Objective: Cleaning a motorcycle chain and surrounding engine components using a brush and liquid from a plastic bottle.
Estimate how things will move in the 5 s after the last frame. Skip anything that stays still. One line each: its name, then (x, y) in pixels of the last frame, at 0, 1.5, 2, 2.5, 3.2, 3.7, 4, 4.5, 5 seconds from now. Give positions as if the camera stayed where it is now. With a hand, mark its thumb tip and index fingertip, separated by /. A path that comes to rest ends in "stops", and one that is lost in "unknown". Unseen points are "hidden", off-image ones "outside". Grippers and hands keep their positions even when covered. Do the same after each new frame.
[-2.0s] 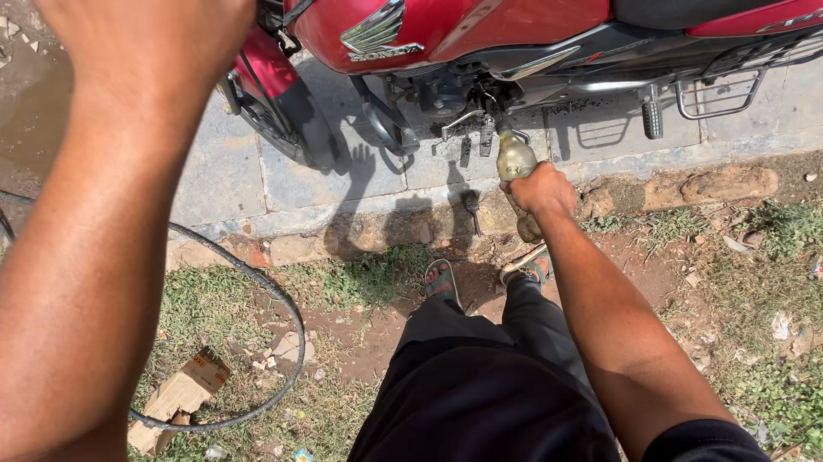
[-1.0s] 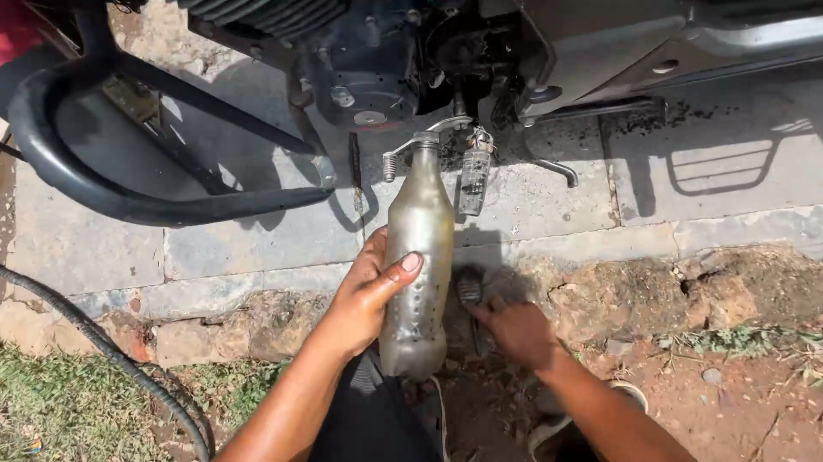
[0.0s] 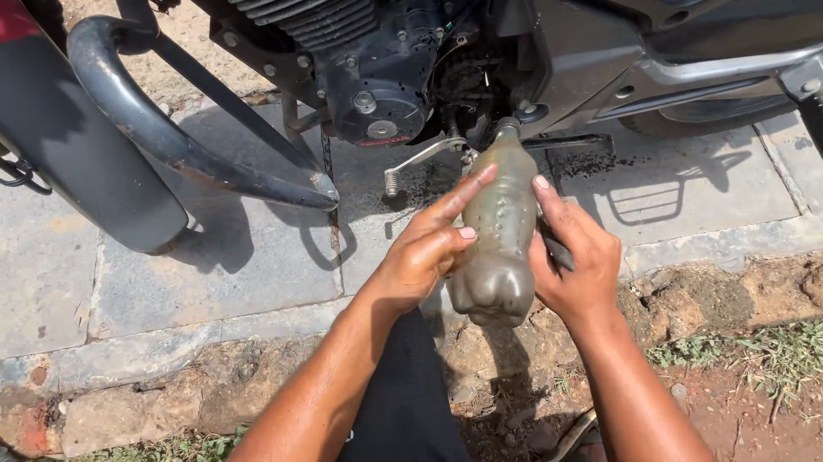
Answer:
translucent plastic bottle: (498, 225) (490, 45) (494, 72) (493, 80) (483, 67) (482, 75) (478, 77) (467, 77) (467, 77)
dark-handled paintbrush: (550, 240) (676, 146) (685, 148) (648, 133) (665, 137) (639, 137) (632, 140) (647, 144) (632, 153)
left hand: (470, 241)/(479, 177) (520, 78)/(499, 7) (523, 99)/(497, 27) (518, 110)/(499, 52) (503, 106)/(490, 82) (499, 116)/(485, 80) (501, 118)/(492, 87) (493, 115)/(482, 94) (490, 116)/(482, 97)
right hand: (527, 226)/(540, 177) (678, 149)/(669, 142) (660, 144)/(658, 138) (653, 137)/(642, 133) (642, 138)/(635, 132) (639, 136)/(633, 132) (634, 141)/(627, 133) (620, 142)/(610, 139) (619, 156)/(611, 144)

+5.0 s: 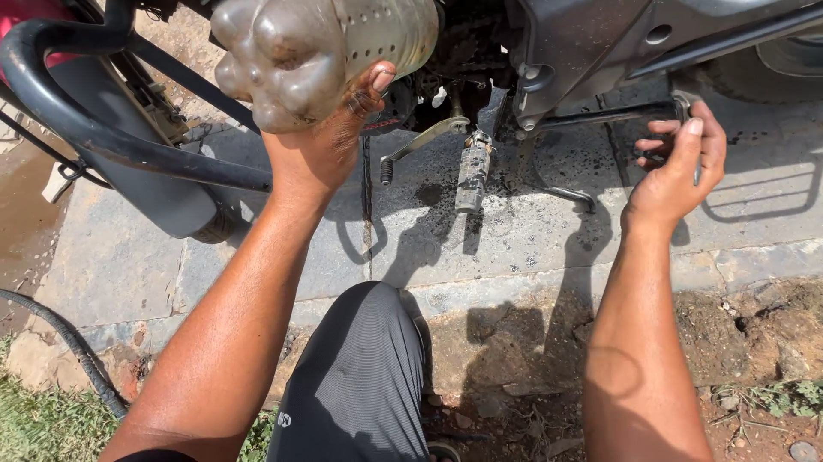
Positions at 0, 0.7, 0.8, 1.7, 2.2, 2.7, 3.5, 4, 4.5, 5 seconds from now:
translucent plastic bottle: (332, 45) (326, 59) (335, 56) (332, 145) (339, 144) (393, 145) (435, 151) (450, 162) (437, 155) (437, 164)
dark-handled paintbrush: (683, 109) (641, 99) (679, 103) (602, 208) (578, 160) (597, 155) (637, 204) (634, 206) (607, 209) (610, 203)
left hand: (377, 87)/(370, 65) (382, 94)/(378, 69) (383, 93)/(379, 69) (378, 157)/(312, 116) (373, 158)/(326, 121) (406, 169)/(399, 147) (452, 181)/(440, 152) (467, 193)/(454, 164) (458, 187)/(449, 162) (464, 202)/(450, 175)
right hand: (682, 117)/(674, 101) (697, 108)/(679, 98) (696, 110)/(677, 100) (636, 214)/(627, 208) (613, 177)/(609, 160) (626, 158)/(624, 150) (692, 186)/(664, 214) (689, 188)/(665, 218) (660, 191)/(637, 220) (664, 196)/(635, 218)

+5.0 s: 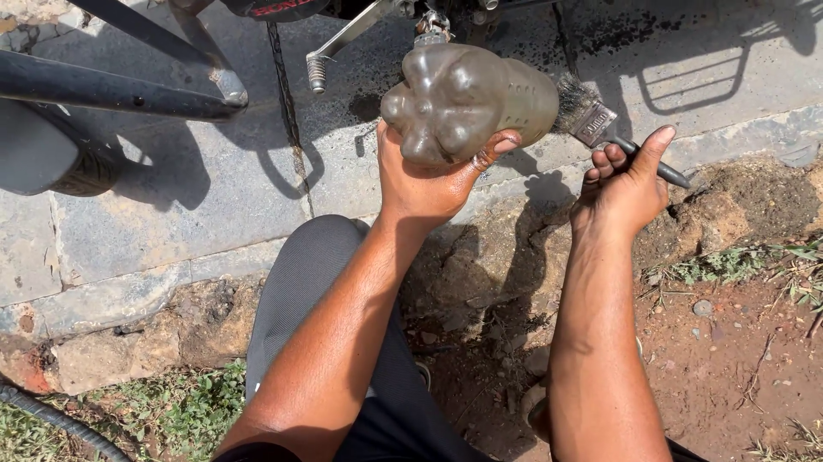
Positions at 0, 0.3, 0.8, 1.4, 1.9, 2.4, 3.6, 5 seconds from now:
translucent plastic bottle: (473, 103) (461, 95) (442, 86) (422, 87) (420, 91) (421, 90) (638, 96) (611, 57)
dark-handled paintbrush: (611, 136) (598, 138) (582, 139) (563, 135) (565, 140) (550, 146) (641, 81) (648, 4)
left hand: (512, 152)/(488, 118) (495, 143)/(470, 104) (475, 128)/(445, 91) (455, 131)/(426, 93) (452, 134)/(427, 98) (451, 132)/(420, 93) (617, 140)/(666, 60) (595, 82)/(633, 36)
right hand: (672, 129)/(631, 151) (657, 133)/(618, 151) (619, 147)/(607, 141) (591, 156)/(588, 144) (582, 164)/(587, 145) (570, 171)/(575, 152) (647, 100)/(648, 89) (675, 6)/(670, 2)

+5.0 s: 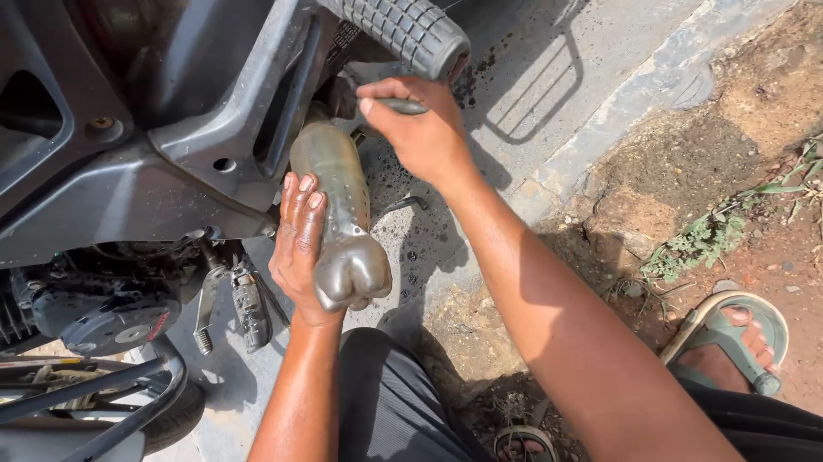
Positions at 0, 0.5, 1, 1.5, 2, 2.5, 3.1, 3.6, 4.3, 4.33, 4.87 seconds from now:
translucent plastic bottle: (337, 205) (343, 209) (336, 203) (317, 206) (320, 204) (317, 207) (318, 234) (340, 223) (339, 222) (338, 226) (344, 228)
dark-handled paintbrush: (370, 100) (379, 94) (394, 78) (386, 68) (399, 60) (372, 96) (362, 111) (377, 106) (363, 110) (350, 122) (372, 111)
left hand: (357, 219)/(326, 189) (360, 221)/(332, 191) (351, 223)/(322, 193) (364, 229)/(306, 193) (362, 226)/(302, 194) (371, 239)/(305, 204) (367, 251)/(296, 228) (371, 245)/(328, 224) (376, 250)/(330, 223) stops
right hand: (395, 79)/(396, 72) (387, 90)/(387, 80) (376, 92)/(381, 89) (365, 85)/(368, 80) (371, 92)/(371, 81) (373, 105)/(371, 93) (368, 120)/(367, 113) (377, 118)/(373, 110) (380, 94)/(378, 101) (367, 103)/(367, 108) (354, 119)/(359, 120)

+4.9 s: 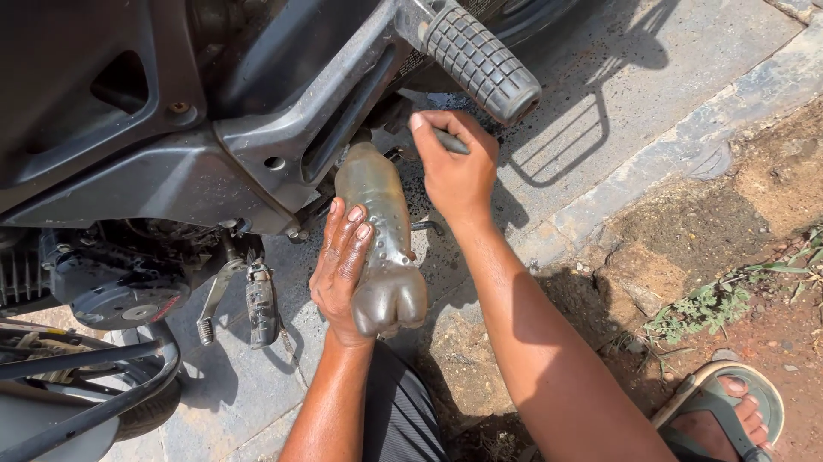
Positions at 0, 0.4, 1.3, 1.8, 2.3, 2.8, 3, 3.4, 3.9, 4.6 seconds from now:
dark-handled paintbrush: (418, 123) (395, 138) (442, 112) (418, 106) (440, 106) (450, 107) (406, 134) (403, 148) (400, 151) (399, 139)
right hand: (400, 129)/(404, 130) (414, 122)/(417, 125) (418, 115)/(421, 113) (412, 105)/(412, 108) (417, 110)/(418, 110) (424, 115)/(425, 113) (418, 128)/(420, 123) (420, 143)/(424, 129) (416, 152)/(423, 141) (423, 128)/(426, 120)

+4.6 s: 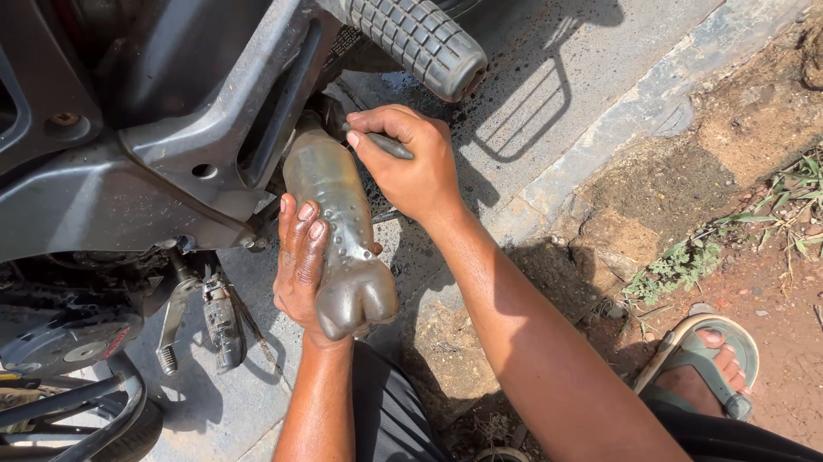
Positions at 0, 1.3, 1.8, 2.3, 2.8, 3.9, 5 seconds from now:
translucent plastic bottle: (336, 225) outside (557, 9) (557, 8) (556, 8) (556, 9) (547, 9)
dark-handled paintbrush: (352, 130) outside outside outside outside outside outside
left hand: (383, 241)/(327, 223) (580, 56)/outside (569, 59)/outside (565, 54)/outside (564, 56)/outside (567, 58)/outside (560, 65)/outside
right hand: (377, 115)/(380, 106) outside outside outside outside outside outside

